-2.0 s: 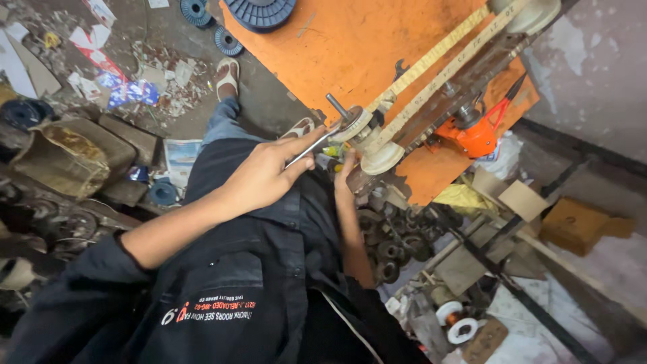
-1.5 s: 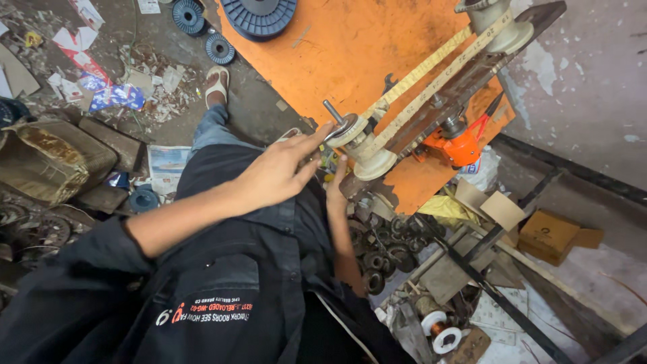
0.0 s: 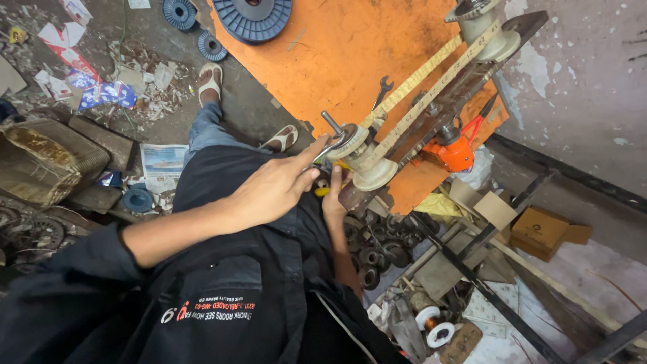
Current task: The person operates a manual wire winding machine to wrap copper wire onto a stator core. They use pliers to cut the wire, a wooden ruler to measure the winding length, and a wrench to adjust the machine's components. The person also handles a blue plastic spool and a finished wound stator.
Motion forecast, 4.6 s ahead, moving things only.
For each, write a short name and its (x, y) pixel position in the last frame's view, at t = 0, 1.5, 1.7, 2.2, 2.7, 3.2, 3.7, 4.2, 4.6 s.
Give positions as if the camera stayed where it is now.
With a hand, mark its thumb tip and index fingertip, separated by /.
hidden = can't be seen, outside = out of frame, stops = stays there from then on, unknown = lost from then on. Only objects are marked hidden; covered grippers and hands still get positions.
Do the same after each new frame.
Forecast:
left hand: (314, 174)/(325, 133) (319, 168)/(328, 126) (322, 165)/(329, 123) (328, 141)/(357, 114) (314, 162)/(332, 125) (322, 166)/(332, 124) (311, 141)/(342, 117) (324, 167)/(334, 122) (319, 156)/(345, 115)
right hand: (337, 169)/(347, 159) (336, 172)/(348, 164) (336, 173)/(348, 165) (339, 174)/(343, 171) stops

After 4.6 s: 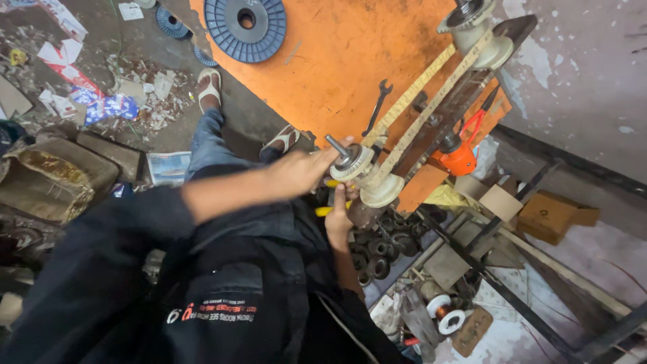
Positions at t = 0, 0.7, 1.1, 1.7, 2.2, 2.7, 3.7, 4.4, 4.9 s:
silver open-end wrench: hidden (328, 162) (331, 166) hidden hidden hidden hidden (301, 59) (301, 59)
yellow-handled pliers: (328, 198) (332, 199) (327, 206) (328, 209) (331, 202) (327, 214) (335, 204) (376, 166) (376, 166)
yellow measuring tape: (435, 102) (435, 102) (435, 102) (435, 102) (435, 102) (435, 102) (435, 102) (405, 99) (388, 109)
winding machine arm with two cream bobbins: (442, 119) (442, 119) (442, 119) (442, 119) (442, 119) (442, 119) (442, 119) (410, 114) (404, 110)
left hand: (323, 173)/(348, 133) (305, 175)/(339, 141) (323, 188)/(336, 146) (327, 167)/(352, 139) (305, 181)/(339, 147) (313, 203)/(338, 148) (287, 154)/(294, 116) (339, 136)/(335, 130) (357, 131)/(349, 128)
right hand: (341, 186)/(346, 182) (343, 186)/(347, 184) (339, 188)/(344, 185) (338, 190)/(341, 191) (341, 190)/(345, 191) (335, 195)/(338, 186) (352, 191)/(370, 184) (323, 173)/(339, 153) (302, 165)/(306, 155)

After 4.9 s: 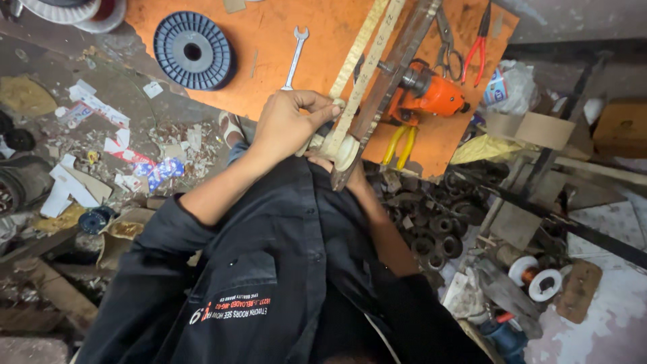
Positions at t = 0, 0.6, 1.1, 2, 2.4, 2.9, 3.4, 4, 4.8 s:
yellow measuring tape: (359, 76) (360, 87) (359, 96) (372, 78) (323, 83) (231, 174) (98, 39) outside hidden
blue spool of copper wire: (194, 52) (194, 52) (194, 52) (194, 52) (194, 52) (194, 52) (194, 52) (100, 21) (251, 165)
winding machine arm with two cream bobbins: (389, 73) (391, 85) (391, 92) (403, 79) (395, 48) stops
left hand: (338, 109)/(333, 109) (342, 112)/(339, 111) (344, 115)/(341, 115) (358, 117)/(349, 110) (334, 259)/(336, 255) outside (24, 124)/(14, 97) (28, 52)/(61, 45) (183, 146)/(237, 133)
right hand: (314, 162)/(315, 150) (327, 157)/(335, 148) (333, 158)/(337, 148) (332, 159)/(336, 151) (391, 181)/(410, 148) (255, 156)/(249, 141) outside (62, 49)/outside (266, 187)/(238, 160)

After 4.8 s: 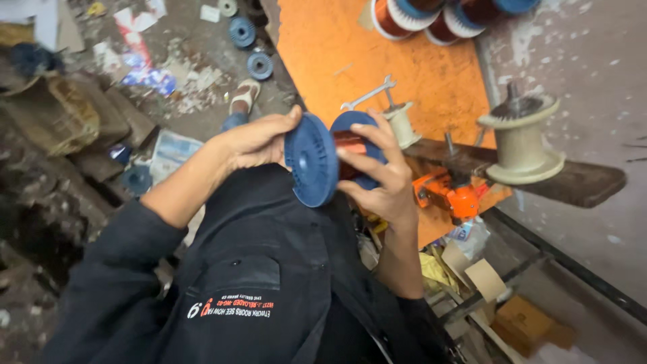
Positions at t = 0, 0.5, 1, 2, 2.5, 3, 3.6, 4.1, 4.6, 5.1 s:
blue spool of copper wire: (336, 156) (335, 187) (339, 186) (315, 188) (304, 189) (300, 214) (270, 212) (248, 165) (195, 136) (227, 230)
left hand: (295, 103)/(327, 122) (318, 188)/(335, 182) (325, 200)/(343, 183) (259, 181)/(287, 172) (257, 198)/(272, 177) (272, 203)/(283, 193) (226, 180)/(250, 182) (187, 148)/(208, 148) (161, 146)/(173, 134) (167, 187)/(191, 201)
right hand: (337, 181)/(345, 148) (343, 211)/(349, 201) (345, 213)/(353, 209) (363, 241)/(367, 239) (328, 229)/(330, 222) (347, 167)/(347, 163) (329, 164)/(320, 151) (312, 219)/(310, 201) (332, 194)/(334, 190) (205, 227)/(198, 161)

